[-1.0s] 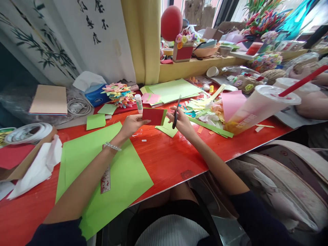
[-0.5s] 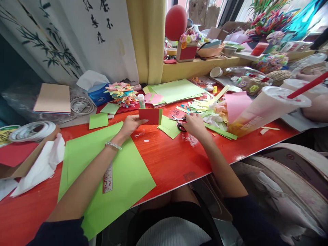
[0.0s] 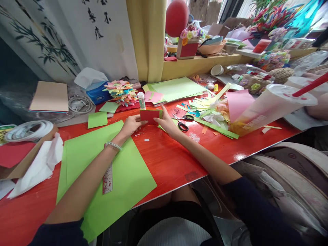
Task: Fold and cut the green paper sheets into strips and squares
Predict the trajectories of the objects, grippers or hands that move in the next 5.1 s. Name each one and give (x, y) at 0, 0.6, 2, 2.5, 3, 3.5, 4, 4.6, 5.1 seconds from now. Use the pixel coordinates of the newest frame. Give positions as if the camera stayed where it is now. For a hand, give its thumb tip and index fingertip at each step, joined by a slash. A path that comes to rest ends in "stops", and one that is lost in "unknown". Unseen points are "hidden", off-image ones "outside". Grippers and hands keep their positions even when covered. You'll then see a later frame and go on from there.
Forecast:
left hand: (149, 122)/(149, 119) (149, 124)/(149, 118) (149, 123)/(149, 116) (150, 122)/(149, 118) (148, 123)/(147, 119) (147, 123)/(144, 107) (144, 119)/(146, 107) (143, 121)/(142, 120) (143, 121)/(141, 122)
right hand: (154, 118)/(158, 103) (158, 120)/(156, 111) (157, 116)/(155, 110) (157, 116)/(155, 109) (158, 116)/(155, 110) (159, 116)/(157, 118) (159, 115)/(155, 117) (157, 116)/(156, 118) (156, 116)/(160, 121)

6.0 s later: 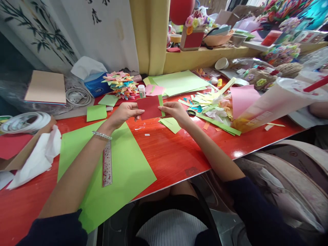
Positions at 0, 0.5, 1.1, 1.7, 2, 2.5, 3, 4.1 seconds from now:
black-handled scissors: (190, 113) (190, 113) (190, 113) (190, 113) (190, 113) (190, 113) hidden (184, 117)
red card with green backing sheets: (150, 107) (149, 105) (149, 100) (150, 111) (149, 112) (149, 112) (153, 125) (150, 99)
left hand: (145, 112)/(138, 115) (145, 110)/(140, 112) (147, 108)/(143, 107) (148, 113)/(142, 114) (147, 115)/(146, 113) (148, 117)/(148, 115) (147, 127)/(150, 128) (154, 104)/(152, 102)
right hand: (158, 106)/(158, 110) (158, 108)/(156, 109) (154, 109)/(154, 109) (159, 112)/(157, 113) (158, 113)/(155, 116) (157, 113)/(154, 117) (160, 120)/(158, 120) (185, 118)/(186, 113)

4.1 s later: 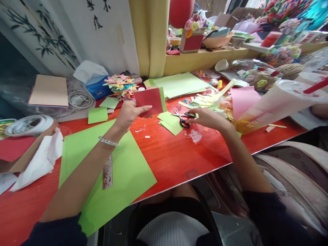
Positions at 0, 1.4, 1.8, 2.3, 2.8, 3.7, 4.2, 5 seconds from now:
black-handled scissors: (184, 119) (175, 124) (175, 107) (165, 115) (167, 113) stops
red card with green backing sheets: (150, 102) (148, 99) (146, 94) (138, 86) (143, 90) (143, 90) (141, 89) (146, 94)
left hand: (154, 106)/(153, 104) (151, 104)/(149, 104) (149, 100)/(146, 98) (142, 92)/(141, 90) (147, 96)/(146, 94) (147, 95)/(145, 94) (146, 94)/(144, 95) (149, 101)/(146, 102)
right hand: (186, 120)/(187, 115) (175, 127)/(173, 123) (175, 114)/(172, 103) (162, 122)/(154, 115) (166, 117)/(157, 111) (164, 117)/(159, 115) (161, 117)/(160, 116) (160, 115)/(159, 114)

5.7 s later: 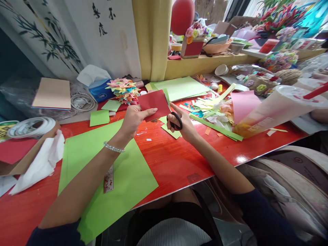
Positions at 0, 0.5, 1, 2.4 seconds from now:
black-handled scissors: (173, 118) (173, 117) (173, 117) (156, 139)
red card with green backing sheets: (154, 105) (155, 107) (156, 109) (110, 80)
left hand: (158, 109)/(156, 110) (160, 110)/(159, 112) (162, 113)/(160, 115) (119, 85)/(116, 85)
right hand: (166, 114)/(168, 102) (167, 112)/(171, 101) (167, 112)/(171, 101) (165, 100)/(159, 98)

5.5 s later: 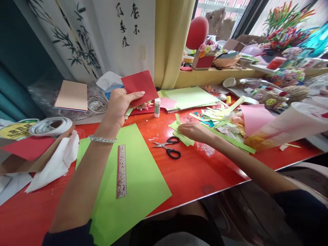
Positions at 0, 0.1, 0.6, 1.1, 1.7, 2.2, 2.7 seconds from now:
red card with green backing sheets: (140, 88) (141, 88) (138, 90) (139, 92) (140, 93) (140, 93) (154, 107)
bunch of green rectangular offcuts: (182, 135) (182, 133) (184, 132) (196, 132) (204, 125) (216, 129) (216, 129)
long green paper strips: (230, 139) (230, 139) (230, 139) (232, 141) (234, 144) (246, 148) (243, 153)
left hand: (145, 93)/(143, 93) (146, 93)/(144, 92) (147, 96)/(145, 95) (151, 95)/(147, 95) (152, 97)/(148, 95) (153, 98)/(150, 97) (162, 111)/(158, 111)
right hand: (181, 131)/(178, 132) (183, 134)/(179, 131) (178, 130)/(173, 125) (206, 126)/(198, 119) (208, 134)/(194, 125) (228, 111)/(222, 101) (212, 102)/(224, 93)

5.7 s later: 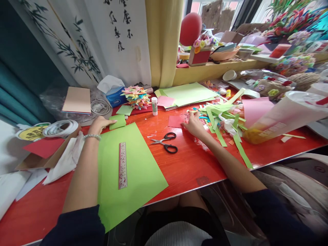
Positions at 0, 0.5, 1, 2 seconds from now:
right hand: (183, 124)/(188, 112) (183, 124)/(187, 112) (178, 117)/(181, 109) (172, 124)/(167, 117)

